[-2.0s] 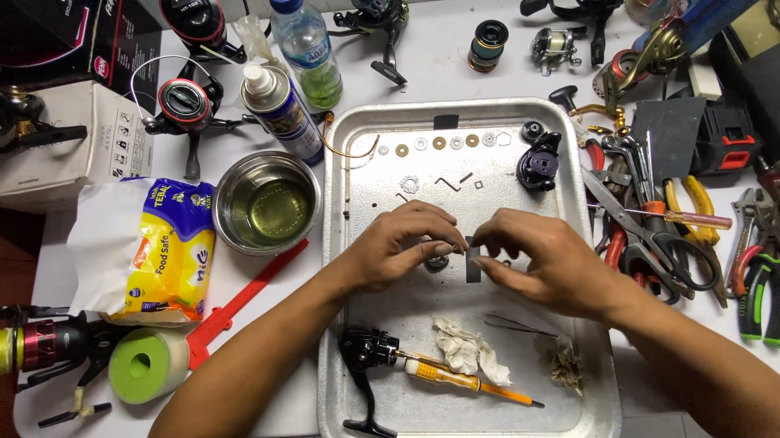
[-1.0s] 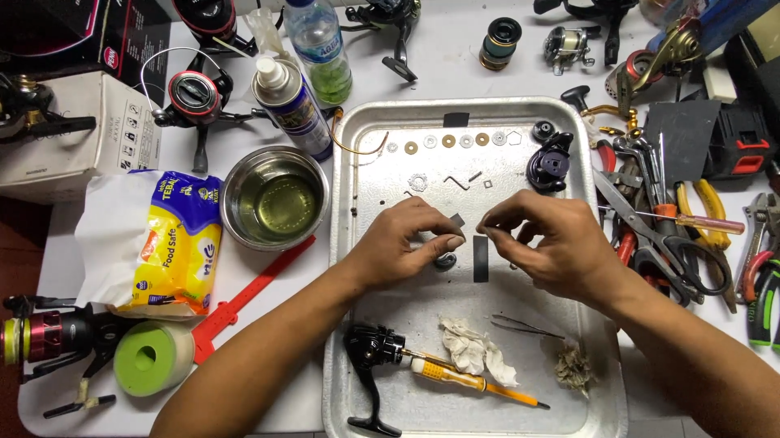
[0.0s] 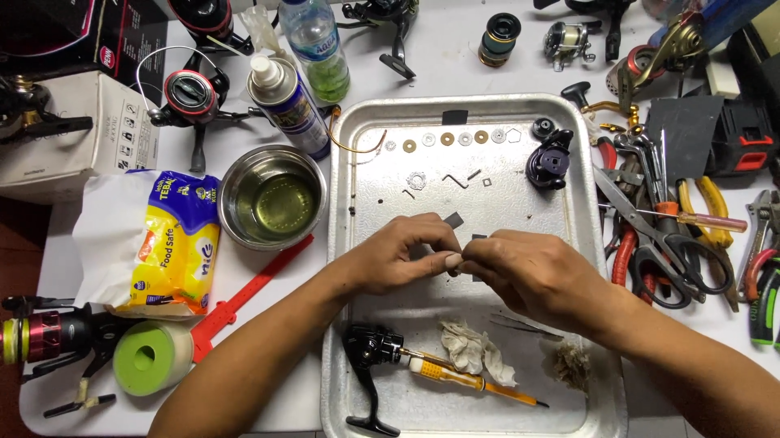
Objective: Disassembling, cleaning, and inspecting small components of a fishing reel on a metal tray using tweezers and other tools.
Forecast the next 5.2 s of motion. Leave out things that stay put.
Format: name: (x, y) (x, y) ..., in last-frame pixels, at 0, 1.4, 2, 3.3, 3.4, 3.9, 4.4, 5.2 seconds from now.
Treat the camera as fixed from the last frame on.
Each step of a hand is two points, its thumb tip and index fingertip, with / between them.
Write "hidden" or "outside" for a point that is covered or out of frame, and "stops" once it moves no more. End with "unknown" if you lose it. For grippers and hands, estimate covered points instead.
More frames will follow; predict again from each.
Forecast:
left hand: (460, 259)/(461, 267) (455, 339)/(481, 279) (451, 345)/(486, 281) (452, 349)/(486, 288) stops
right hand: (471, 263)/(459, 256) (499, 262)/(500, 254) (485, 269)/(489, 263) (493, 271)/(494, 267) (490, 273)/(491, 267) (490, 266)/(493, 260) (489, 267)/(494, 261) (481, 278)/(489, 269)

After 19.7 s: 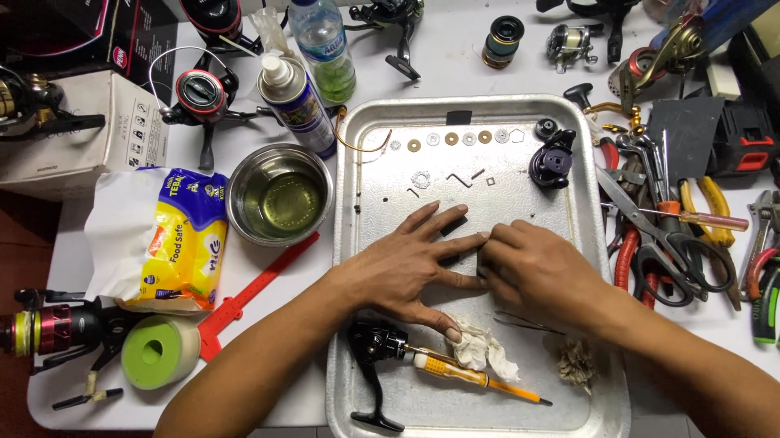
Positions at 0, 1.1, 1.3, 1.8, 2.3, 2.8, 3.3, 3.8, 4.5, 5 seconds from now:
tiny metal roller bushing: hidden (525, 256) (501, 256) hidden hidden hidden hidden hidden hidden hidden
right hand: (485, 274)/(494, 267) (519, 248)/(513, 260) (505, 256)/(505, 261) (501, 263)/(499, 265) (494, 268)/(495, 272) (494, 272)/(495, 272) (499, 269)/(502, 269) (499, 270)/(501, 268) (501, 266)/(502, 266) (498, 264)/(503, 265)

